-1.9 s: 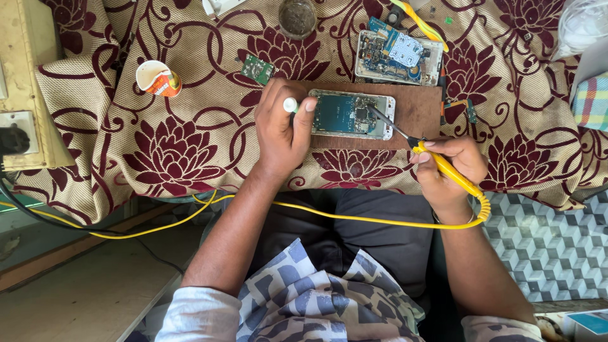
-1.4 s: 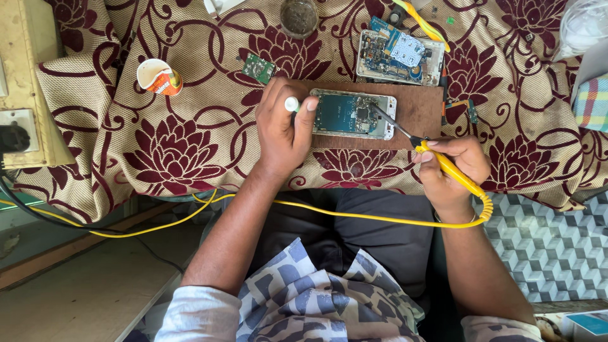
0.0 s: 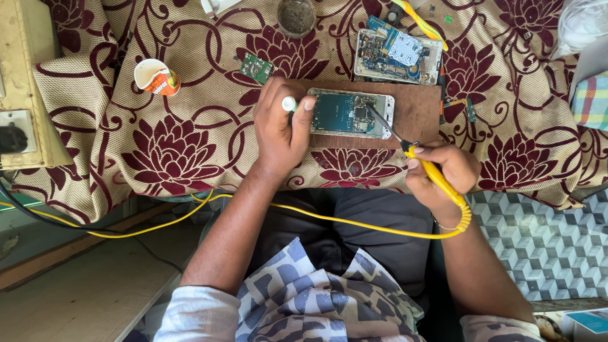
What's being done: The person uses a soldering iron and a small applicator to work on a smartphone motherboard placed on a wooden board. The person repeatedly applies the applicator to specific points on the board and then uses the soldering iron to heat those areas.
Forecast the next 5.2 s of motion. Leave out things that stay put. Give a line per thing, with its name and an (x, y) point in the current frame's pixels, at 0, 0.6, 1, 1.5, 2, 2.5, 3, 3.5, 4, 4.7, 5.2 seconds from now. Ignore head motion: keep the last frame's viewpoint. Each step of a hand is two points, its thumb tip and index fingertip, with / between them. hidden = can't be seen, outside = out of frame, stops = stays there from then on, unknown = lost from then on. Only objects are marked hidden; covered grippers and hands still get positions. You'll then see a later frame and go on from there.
yellow soldering iron: (415, 154) (393, 167) (415, 153) (417, 152) (415, 151) (416, 152) (416, 151) (416, 150) (412, 143) stops
right hand: (413, 155)/(422, 152) (389, 171)/(394, 170) (410, 154)/(423, 152) (411, 154)/(427, 150) (408, 153)/(425, 150) (411, 154)/(426, 150) (410, 153)/(425, 150) (412, 153)/(427, 150) (407, 148)/(422, 143) (404, 149)/(418, 144) (409, 145)/(422, 141)

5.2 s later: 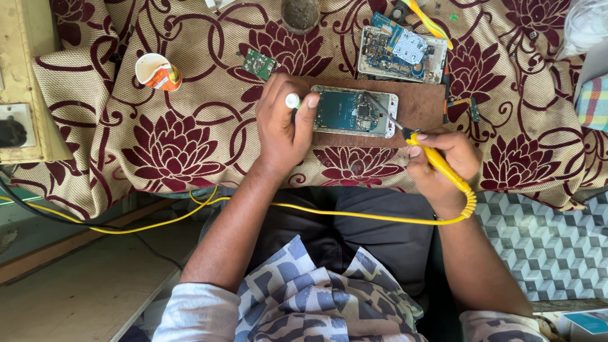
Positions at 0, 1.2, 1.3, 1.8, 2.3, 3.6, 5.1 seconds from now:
yellow soldering iron: (415, 140) (442, 92) (442, 93) (441, 94) (441, 96) (436, 114) (338, 12)
right hand: (413, 145)/(427, 140) (452, 89)/(452, 89) (451, 89)/(452, 90) (449, 91)/(453, 90) (447, 93)/(452, 91) (438, 114)/(446, 115) (339, 11)/(337, 7)

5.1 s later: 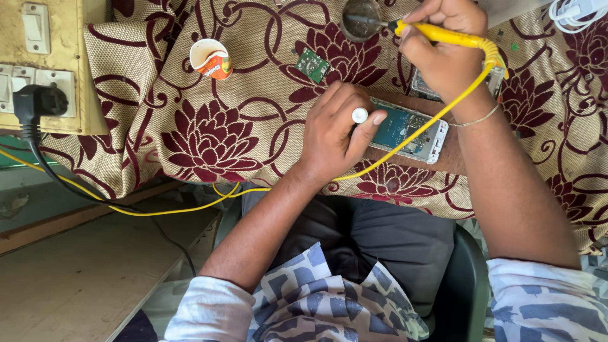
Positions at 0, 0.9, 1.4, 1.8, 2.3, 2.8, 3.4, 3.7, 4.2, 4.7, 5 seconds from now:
yellow soldering iron: (409, 28) (453, 68) (487, 167) (492, 146) (489, 144) (489, 144) (487, 145) (486, 147) (477, 156) (466, 166) (469, 167)
right hand: (409, 28)/(410, 24) (457, 70)/(468, 68) (499, 170)/(505, 170) (507, 143)/(506, 146) (503, 141)/(503, 143) (500, 140)/(501, 143) (499, 142)/(501, 143) (498, 144)/(501, 144) (485, 154)/(495, 152) (464, 166)/(477, 165) (467, 168)/(480, 167)

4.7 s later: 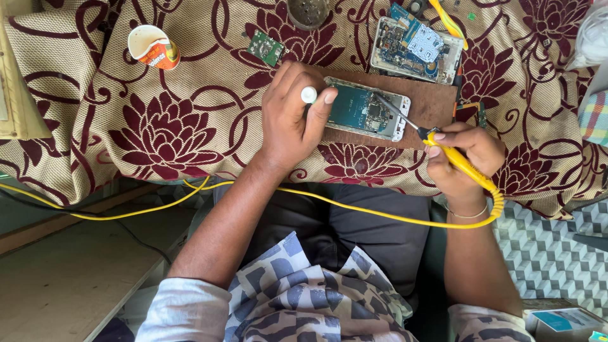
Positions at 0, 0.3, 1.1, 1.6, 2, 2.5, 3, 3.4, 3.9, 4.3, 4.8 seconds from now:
yellow soldering iron: (434, 140) (436, 140) (432, 141) (434, 141) (437, 140) (450, 123) stops
right hand: (432, 141)/(445, 138) (435, 142)/(447, 139) (431, 143)/(442, 140) (432, 142)/(444, 139) (435, 142)/(448, 138) (457, 123)/(465, 121) stops

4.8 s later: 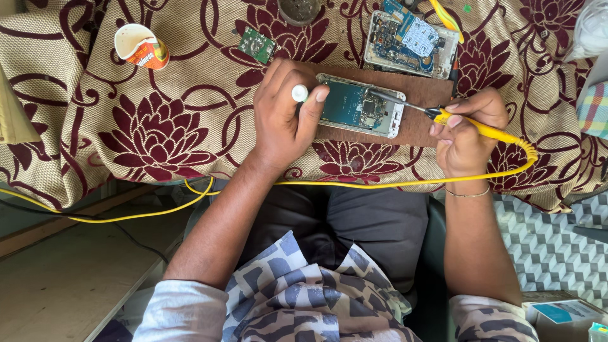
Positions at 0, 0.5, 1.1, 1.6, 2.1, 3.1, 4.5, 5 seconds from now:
green applicator with white cap: (300, 94) (300, 94) (300, 94) (301, 94) (316, 81) (325, 83) (323, 78) (322, 79)
left hand: (327, 86)/(311, 93) (327, 87)/(311, 93) (327, 87)/(311, 94) (327, 86)/(313, 93) (333, 77)/(329, 75) (345, 80)/(339, 80) (341, 75)/(336, 76) (341, 74)/(335, 76)
right hand: (455, 113)/(460, 114) (456, 112)/(461, 113) (456, 112)/(461, 113) (456, 113)/(460, 112) (446, 117)/(453, 115) (452, 123)/(456, 122) stops

